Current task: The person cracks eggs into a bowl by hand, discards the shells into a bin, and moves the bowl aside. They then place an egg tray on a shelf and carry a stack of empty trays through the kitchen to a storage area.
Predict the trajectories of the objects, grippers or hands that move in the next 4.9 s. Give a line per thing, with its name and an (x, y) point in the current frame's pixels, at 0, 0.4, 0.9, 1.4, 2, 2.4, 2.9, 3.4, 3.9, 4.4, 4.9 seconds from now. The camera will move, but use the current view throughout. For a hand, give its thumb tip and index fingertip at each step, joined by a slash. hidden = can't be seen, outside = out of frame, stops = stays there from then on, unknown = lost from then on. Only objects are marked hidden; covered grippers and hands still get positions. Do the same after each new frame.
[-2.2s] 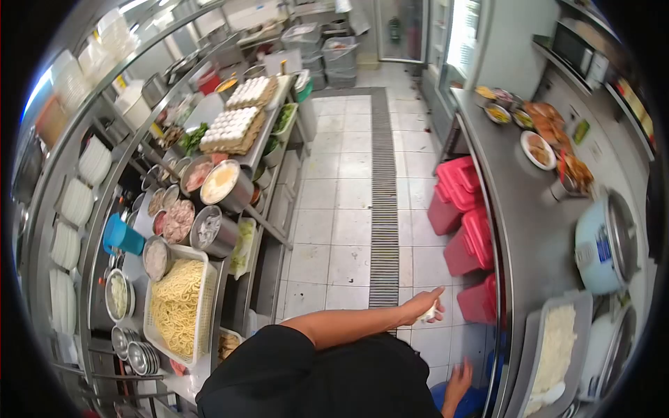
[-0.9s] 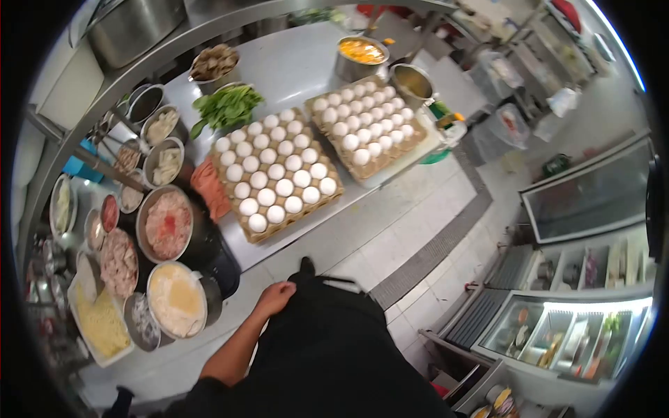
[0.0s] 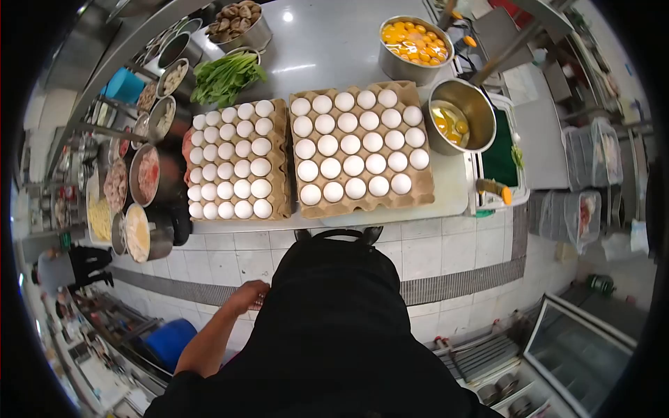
white egg: (419, 159) (419, 159) (413, 160) (473, 106) (474, 92) (456, 100) (488, 93) hidden hidden hidden hidden
white egg: (413, 116) (413, 116) (414, 116) (369, 91) (471, 84) (455, 98) (489, 97) (521, 80) (484, 95) (468, 100) (461, 101)
left hand: (268, 284)/(269, 290) (280, 280)/(281, 281) (417, 115)/(418, 101) (388, 70)/(388, 67) (499, 101)/(499, 82) (476, 106)/(482, 91) (509, 107)/(514, 83) (500, 78)/(493, 75) (497, 100)/(497, 81) (475, 106)/(482, 91) (468, 105)/(478, 90)
right hand: (409, 286)/(404, 292) (413, 287)/(410, 295) (427, 167)/(424, 150) (491, 110)/(497, 96) (506, 84)/(493, 80) (482, 92)/(468, 89) (506, 94)/(501, 86) (529, 72)/(523, 70) (502, 83)/(490, 85) (482, 88)/(469, 90) (477, 93)/(469, 91)

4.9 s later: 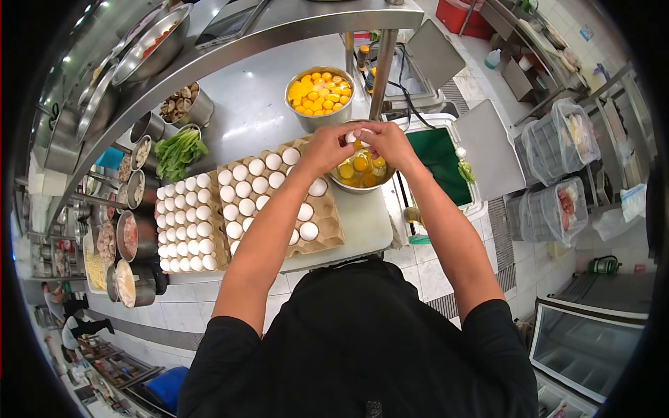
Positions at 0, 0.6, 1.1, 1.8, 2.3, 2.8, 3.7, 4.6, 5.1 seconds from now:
white egg: (318, 187) (318, 187) (318, 187) (308, 187) (380, 126) (382, 114) hidden hidden hidden
white egg: (291, 156) (291, 156) (291, 156) (291, 156) (265, 141) (349, 118) (405, 113) (387, 117) hidden
white egg: (292, 174) (292, 174) (292, 174) (292, 174) (292, 174) (292, 174) (292, 174) (288, 165) (286, 161)
left hand: (352, 143)/(363, 124) (228, 163)/(221, 156) (222, 190)/(219, 185) (263, 160)/(255, 143) (262, 126)/(267, 124) (366, 121)/(368, 100) (378, 95)/(384, 97) (339, 124)/(347, 103) (280, 166)/(283, 150)
right hand: (359, 129)/(356, 128) (402, 180)/(397, 181) (332, 219)/(341, 197) (320, 199)/(313, 182) (368, 127)/(371, 113) (387, 101)/(381, 100) (401, 109)/(408, 97) (377, 116)/(381, 107) (303, 237)/(297, 219)

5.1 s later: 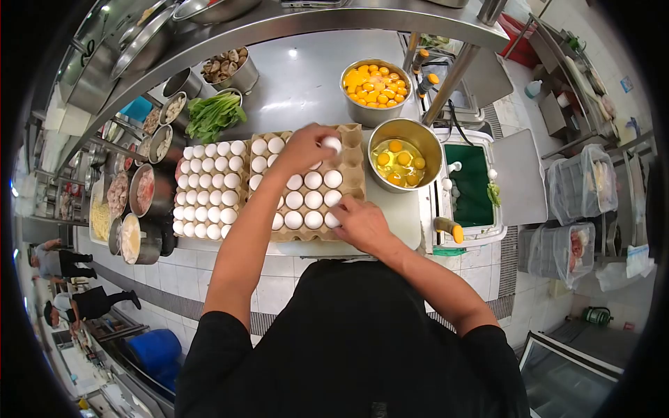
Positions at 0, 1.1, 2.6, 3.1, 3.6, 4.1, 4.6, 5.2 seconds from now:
white egg: (332, 219) (423, 133) hidden hidden hidden hidden hidden hidden
white egg: (331, 145) (405, 128) (412, 140) (463, 159) hidden hidden hidden hidden
white egg: (332, 199) (332, 199) (332, 199) (332, 199) (335, 197) (466, 116) (414, 133) hidden
white egg: (313, 141) (313, 141) (313, 141) (313, 141) (299, 120) (385, 117) (396, 127) (462, 119)
left hand: (329, 149)/(335, 134) (420, 141)/(427, 124) (411, 145)/(421, 129) (331, 121)/(333, 103) (292, 114)/(299, 108) (402, 114)/(403, 110) (410, 134)/(417, 123) (435, 99)/(432, 98)
right hand: (338, 226)/(336, 207) (431, 127)/(420, 123) (422, 135)/(413, 132) (453, 147)/(464, 136) (342, 204)/(342, 185) (467, 106)/(467, 105) (423, 130)/(415, 125) (464, 120)/(473, 109)

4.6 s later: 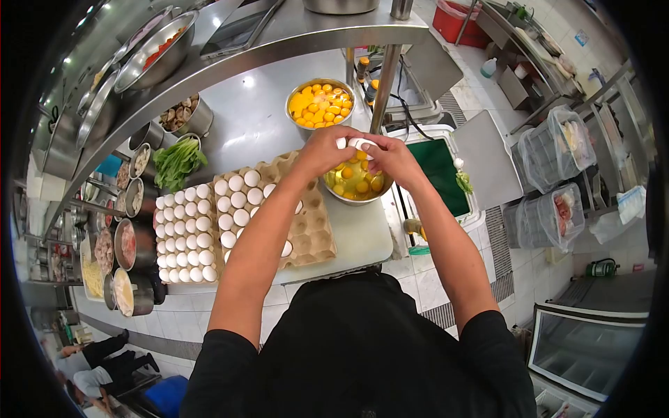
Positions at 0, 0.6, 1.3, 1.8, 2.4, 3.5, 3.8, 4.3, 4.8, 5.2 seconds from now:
white egg: (341, 143) (406, 119) (355, 147) hidden hidden hidden hidden hidden hidden hidden
white egg: (292, 206) (292, 206) (292, 206) (292, 206) (376, 137) hidden hidden hidden hidden hidden
white egg: (270, 191) (270, 191) (270, 191) (270, 191) (259, 168) (388, 134) (422, 112) (366, 151) (365, 148) hidden
left hand: (354, 147)/(360, 134) (370, 107)/(371, 105) (357, 154)/(363, 138) (272, 168)/(273, 152) (263, 151)/(267, 150) (390, 109)/(393, 108) (365, 112)/(370, 111) (363, 155)/(368, 138) (356, 153)/(366, 133) (248, 171)/(248, 155)
right hand: (366, 140)/(359, 137) (406, 120)/(415, 106) (365, 143)/(360, 140) (371, 151)/(378, 134) (373, 137)/(377, 128) (407, 130)/(423, 107) (417, 103)/(419, 99) (370, 137)/(361, 139) (361, 146)/(358, 134) (345, 191)/(346, 175)

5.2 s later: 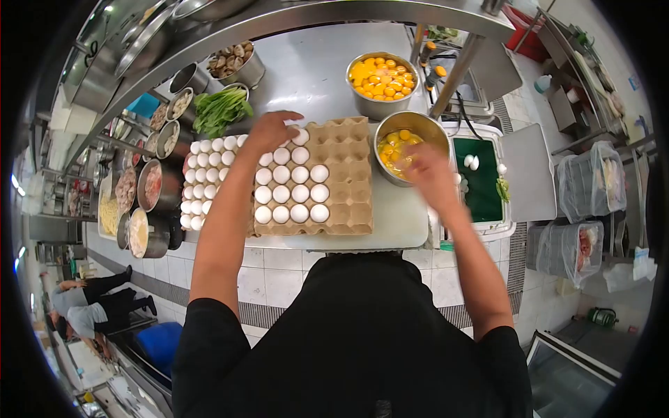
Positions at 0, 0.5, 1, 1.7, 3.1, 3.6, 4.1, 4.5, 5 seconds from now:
white egg: (320, 213) (331, 196) (457, 108) (475, 130) hidden hidden hidden hidden hidden
white egg: (300, 136) (292, 116) (412, 110) (466, 125) hidden hidden hidden hidden hidden
white egg: (319, 173) (319, 173) (319, 173) (319, 173) hidden (316, 174) (472, 110) (448, 113) (435, 130)
white egg: (266, 140) (266, 140) (266, 140) (266, 140) (266, 140) (263, 139) (304, 113) (424, 108) (419, 130)
left hand: (299, 129)/(302, 113) (295, 107)/(299, 101) (424, 114)/(426, 97) (468, 133)/(471, 104) (366, 108)/(363, 90) (268, 137)/(259, 133) (307, 93)/(311, 85) (436, 117)/(439, 97) (424, 138)/(439, 116)
right hand: (401, 167)/(405, 152) (339, 203)/(339, 183) (459, 99)/(458, 95) (472, 121)/(476, 115) (466, 120)/(475, 111) (320, 177)/(314, 165) (467, 101)/(471, 100) (459, 105)/(452, 98) (429, 125)/(430, 116)

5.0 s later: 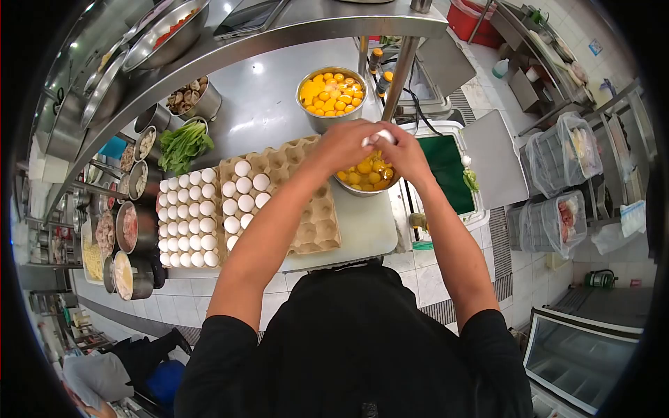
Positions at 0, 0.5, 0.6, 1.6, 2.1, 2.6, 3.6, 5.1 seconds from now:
white egg: (367, 141) (427, 107) (437, 102) hidden hidden hidden hidden hidden
white egg: (284, 216) (284, 216) (284, 216) (284, 216) (300, 192) (407, 111) hidden hidden
white egg: (243, 168) (243, 168) (243, 168) (237, 160) (234, 155) (365, 119) (434, 130) hidden
left hand: (374, 147)/(386, 123) (391, 97)/(398, 101) (385, 99)/(389, 101) (252, 144)/(245, 137) (236, 145)/(239, 142) (377, 123)/(379, 103) (434, 99)/(436, 105) (232, 187)/(224, 183)
right hand: (377, 134)/(379, 124) (425, 105)/(428, 95) (432, 95)/(433, 90) (405, 127)/(412, 115) (303, 197)/(299, 182) (410, 102)/(407, 97) (431, 129)/(441, 108) (273, 182)/(267, 166)

